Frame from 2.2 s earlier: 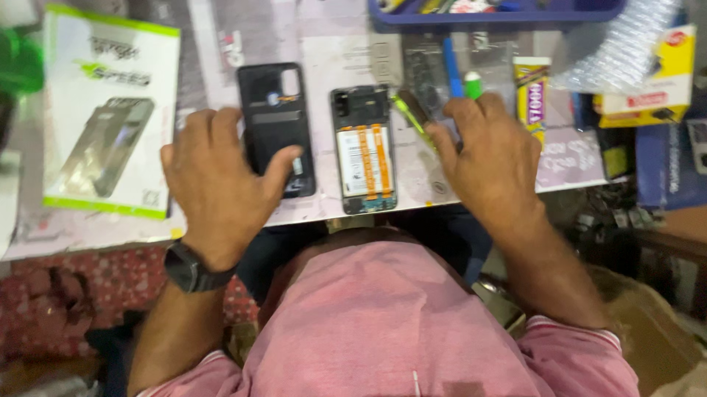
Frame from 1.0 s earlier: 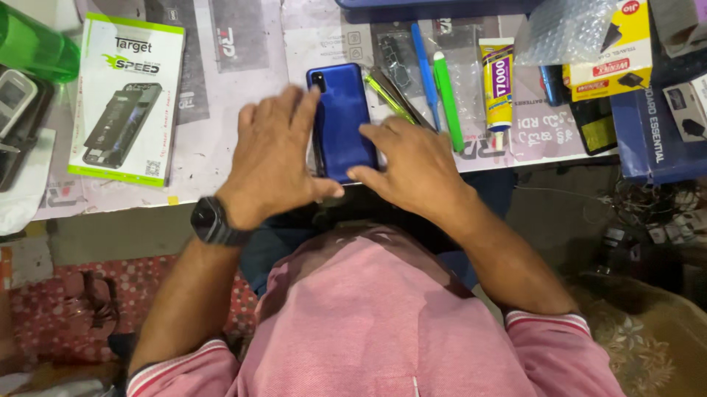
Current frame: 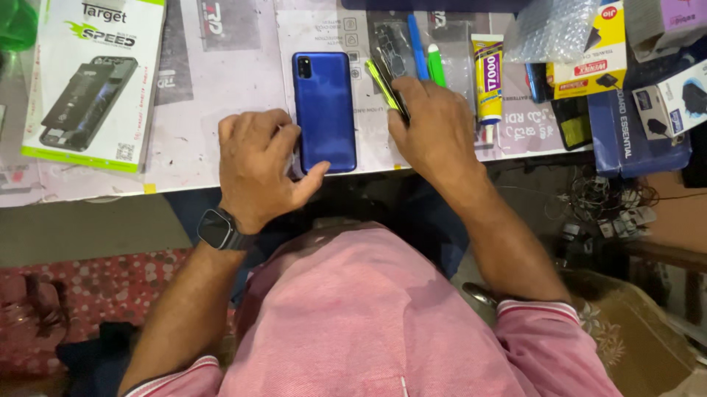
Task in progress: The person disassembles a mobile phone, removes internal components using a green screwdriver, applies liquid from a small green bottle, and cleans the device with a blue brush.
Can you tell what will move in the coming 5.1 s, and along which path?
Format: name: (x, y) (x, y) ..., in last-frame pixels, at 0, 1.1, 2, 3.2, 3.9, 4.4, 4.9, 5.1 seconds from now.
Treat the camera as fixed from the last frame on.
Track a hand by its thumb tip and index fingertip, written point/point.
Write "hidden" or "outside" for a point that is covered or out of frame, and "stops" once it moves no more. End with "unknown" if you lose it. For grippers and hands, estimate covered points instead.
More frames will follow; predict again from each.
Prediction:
smartphone body: (325, 112) (325, 112) (325, 112) (347, 118) (348, 112) (347, 114) (356, 92) (349, 97)
blue phone back cover with black inside: (325, 112) (325, 112) (325, 112) (347, 118) (348, 112) (347, 114) hidden hidden
thin metallic green screwdriver: (388, 93) (410, 86) hidden hidden hidden hidden (408, 96) (408, 96)
dark metal tweezers: (394, 93) (419, 82) hidden hidden hidden hidden (426, 100) (426, 100)
left hand: (324, 167)/(297, 134) (352, 165)/(341, 108) (334, 174)/(322, 145) (355, 165)/(309, 112) (358, 167)/(317, 103) (330, 106)/(314, 77) (334, 93)/(327, 60) (319, 64)/(325, 76)
right hand: (392, 112)/(400, 86) (424, 107)/(429, 82) (349, 86)/(350, 44) (346, 111)/(368, 68) (350, 111)/(373, 77) (351, 106)/(357, 61) (379, 102)/(348, 80) (364, 105)/(345, 99)

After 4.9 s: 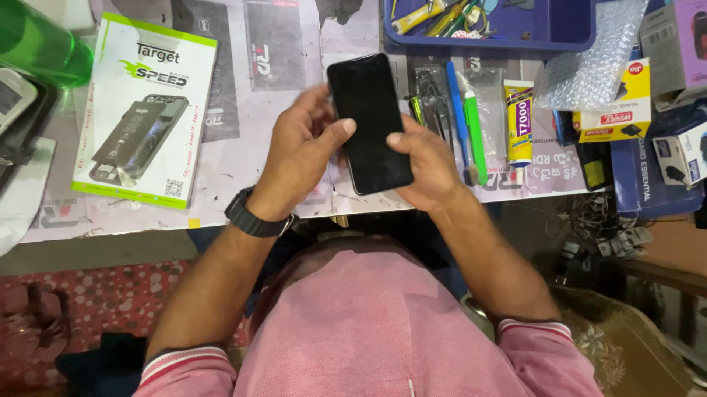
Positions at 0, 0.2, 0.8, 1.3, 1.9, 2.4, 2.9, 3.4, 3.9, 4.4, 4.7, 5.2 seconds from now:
smartphone body: (370, 124) (363, 127) (348, 130) (352, 132) (328, 113) (329, 116) (329, 123) (323, 133) (320, 123) (343, 137) (344, 137) (332, 134)
blue phone back cover with black inside: hidden hidden hidden hidden hidden hidden hidden (325, 133) (320, 123) (343, 137) (344, 137) (330, 134)
left hand: (350, 126)/(345, 93) (338, 98)/(342, 108) (349, 106)/(356, 98) (346, 104)/(359, 92) (306, 85)/(317, 72) (317, 93)/(321, 73) (323, 108)/(320, 83) (296, 101)/(325, 73) (282, 94)/(326, 76) (332, 104)/(319, 75) (349, 113)/(320, 70) (308, 97)/(307, 62)
right hand: (394, 139)/(364, 113) (379, 140)/(360, 130) (353, 157)/(341, 134) (372, 111)/(370, 131) (348, 177)/(351, 148) (343, 174)/(351, 146) (344, 159)/(354, 138) (326, 181)/(337, 139) (331, 176)/(368, 110) (352, 183)/(365, 139) (348, 186)/(360, 151) (366, 190)/(347, 129)

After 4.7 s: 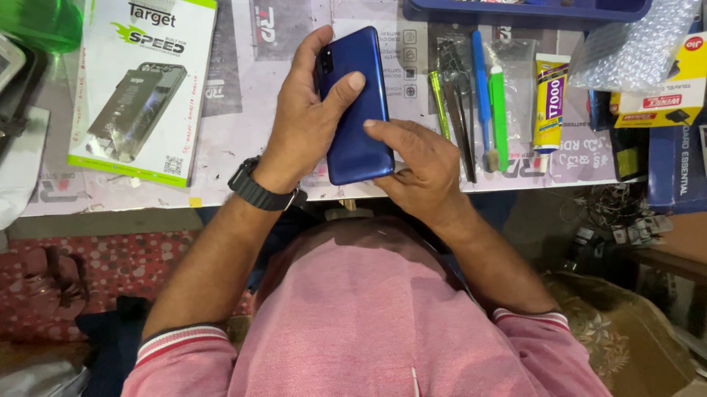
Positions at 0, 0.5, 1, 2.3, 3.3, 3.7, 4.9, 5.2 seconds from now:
smartphone body: (356, 107) (344, 104) (374, 110) (386, 98) (391, 105) (389, 102) (388, 100) (380, 98)
blue phone back cover with black inside: (356, 107) (341, 104) (372, 110) (382, 96) (387, 102) (386, 100) (383, 98) (376, 95)
left hand: (362, 80)/(332, 30) (318, 59)/(317, 19) (369, 84)/(360, 32) (345, 176)/(371, 101) (349, 181)/(372, 107) (340, 186)/(367, 107) (344, 181)/(365, 110) (355, 163)/(365, 100)
right hand: (359, 160)/(373, 122) (378, 164)/(360, 97) (389, 144)/(377, 72) (376, 146)/(405, 51) (383, 131)/(404, 58) (374, 139)/(411, 50) (365, 153)/(406, 49) (364, 152)/(401, 47)

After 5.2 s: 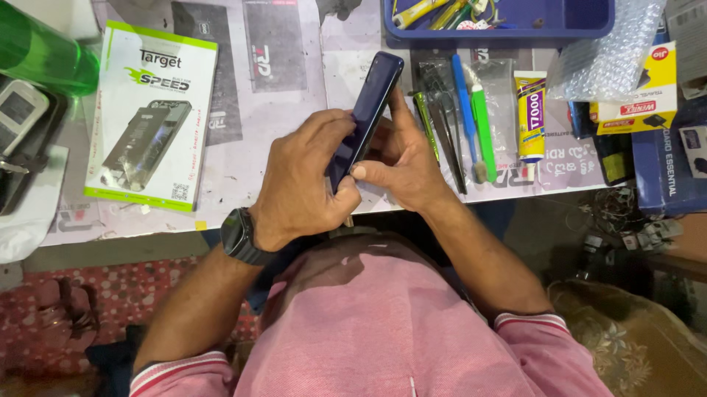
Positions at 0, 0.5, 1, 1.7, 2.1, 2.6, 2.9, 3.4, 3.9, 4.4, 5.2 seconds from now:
smartphone body: (366, 121) (367, 112) (365, 108) (348, 118) (341, 128) (370, 119) (378, 122) (376, 129) (373, 142) (364, 131) (360, 130)
blue phone back cover with black inside: (362, 119) (362, 110) (361, 104) (350, 79) (331, 134) (358, 109) (354, 115) (359, 117) (369, 107) (348, 106) (275, 93)
black motherboard cover plate: hidden hidden hidden hidden hidden hidden (393, 79) (390, 82) (388, 86) (386, 89) (373, 89)
left hand: (346, 182)/(350, 125) (346, 152)/(359, 94) (349, 141)/(364, 68) (362, 83)/(369, 44) (355, 51)/(355, 38) (385, 88)/(357, 47) (383, 86)/(357, 61) (385, 101)/(352, 65) (389, 106)/(359, 73) (369, 83)/(361, 77) (270, 67)/(254, 27)
right hand: (355, 172)/(385, 74) (347, 171)/(390, 72) (341, 169)/(389, 65) (341, 162)/(373, 58) (346, 160)/(368, 61) (367, 145)/(363, 76) (379, 129)/(366, 88) (376, 118)/(368, 95) (368, 116)/(368, 95) (392, 96)/(376, 96) (386, 97)/(374, 97)

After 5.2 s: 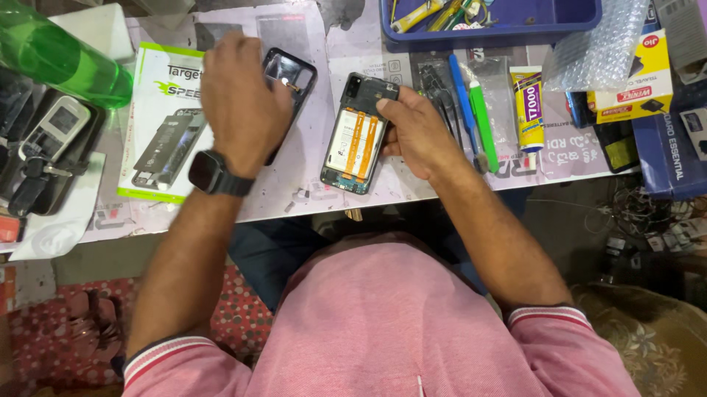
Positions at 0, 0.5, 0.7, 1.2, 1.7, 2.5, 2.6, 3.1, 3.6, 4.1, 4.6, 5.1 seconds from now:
blue phone back cover with black inside: (278, 101) (267, 110) (267, 110) (267, 110) (267, 110) (267, 110) (267, 110) (267, 110) (267, 110) (267, 110) (267, 110) (256, 100)
black motherboard cover plate: (370, 95) (365, 101) (365, 103) (367, 106) (365, 107) (371, 110) (373, 109) (373, 109) (370, 110) (369, 110) (369, 106) (285, 76)
left hand: (273, 78)/(257, 42) (370, 191)/(343, 147) (369, 194)/(342, 148) (376, 204)/(345, 152) (368, 207)/(346, 153) (388, 208)/(362, 126) (393, 205)/(367, 120) (392, 199)/(367, 122) (382, 213)/(358, 131) (359, 208)/(349, 165) (359, 205)/(344, 159) (277, 149)/(245, 112)
right hand: (383, 102)/(372, 102) (373, 122)/(384, 93) (374, 124)/(381, 90) (382, 126)/(385, 92) (381, 123)/(383, 92) (391, 130)/(389, 93) (397, 135)/(391, 91) (395, 135)/(391, 97) (389, 126)/(387, 98) (388, 129)/(386, 95) (382, 114)/(382, 92) (309, 78)/(306, 60)

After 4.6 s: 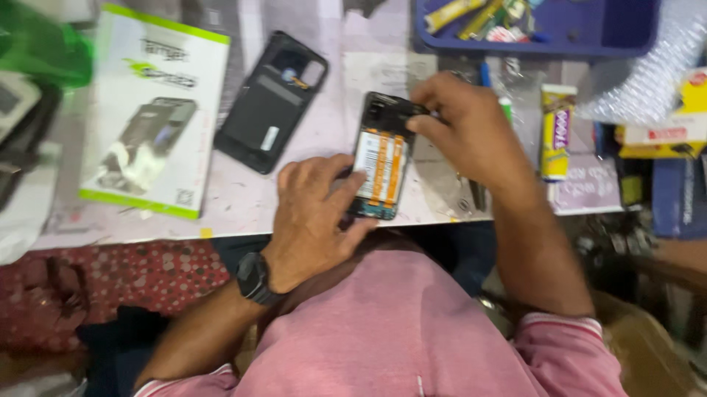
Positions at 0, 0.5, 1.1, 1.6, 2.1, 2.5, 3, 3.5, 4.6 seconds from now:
smartphone body: (382, 157) (382, 157) (382, 157) (381, 154) (374, 144) stops
black motherboard cover plate: (394, 114) (299, 66) (287, 89) stops
left hand: (371, 225)/(361, 175) (281, 151)/(247, 105) (310, 157)/(257, 116) (356, 221)/(348, 185) (344, 209)/(336, 188) (343, 208)/(336, 191) (342, 211)/(329, 191) (320, 212)/(311, 201) (403, 196)/(366, 139)
right hand: (407, 123)/(411, 99) (328, 73)/(326, 49) (412, 100)/(416, 82) (405, 193)/(406, 172) (393, 197)/(388, 188) (393, 208)/(390, 204) (395, 198)/(399, 189) (412, 189)/(420, 182) (448, 168)/(462, 139)

